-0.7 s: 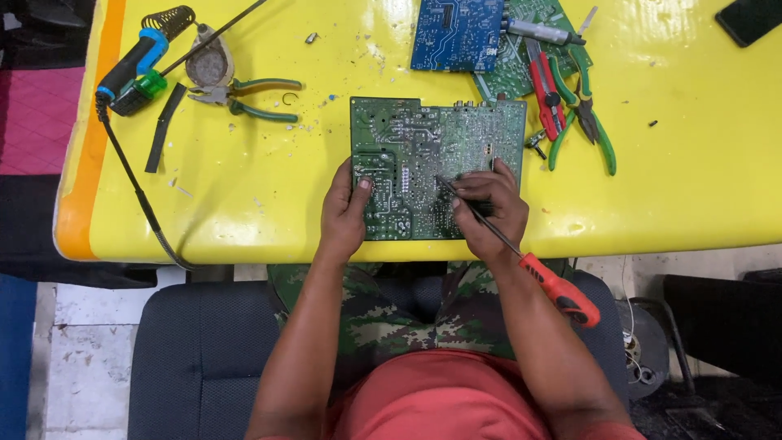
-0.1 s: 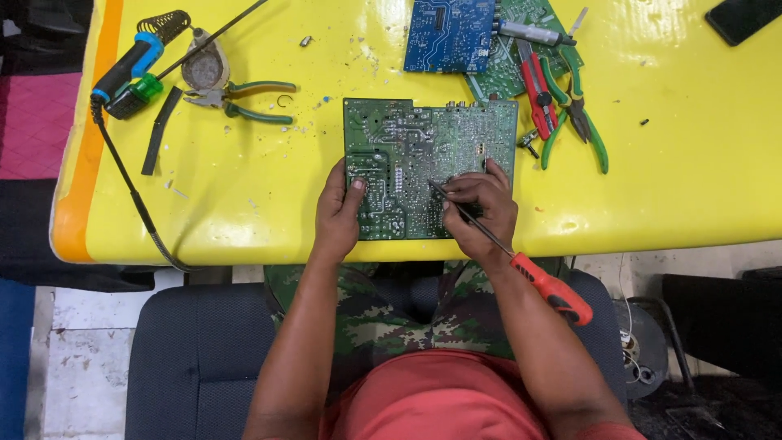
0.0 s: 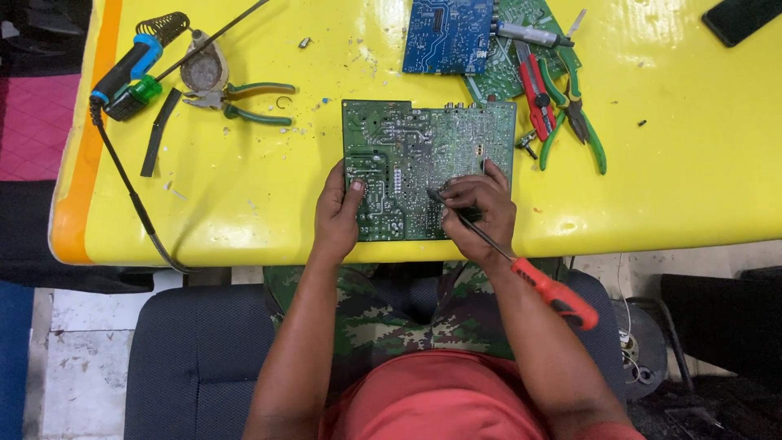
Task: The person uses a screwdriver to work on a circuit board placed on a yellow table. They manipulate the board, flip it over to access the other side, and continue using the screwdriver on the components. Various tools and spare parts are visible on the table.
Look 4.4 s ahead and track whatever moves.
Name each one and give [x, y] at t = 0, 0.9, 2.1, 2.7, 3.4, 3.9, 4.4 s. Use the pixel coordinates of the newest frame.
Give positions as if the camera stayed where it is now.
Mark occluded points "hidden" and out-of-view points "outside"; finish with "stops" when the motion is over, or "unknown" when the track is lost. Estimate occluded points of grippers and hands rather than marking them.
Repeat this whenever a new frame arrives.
red-handled screwdriver: [519, 265] [528, 258] [522, 254] [529, 251] [535, 247] [520, 254] [533, 246]

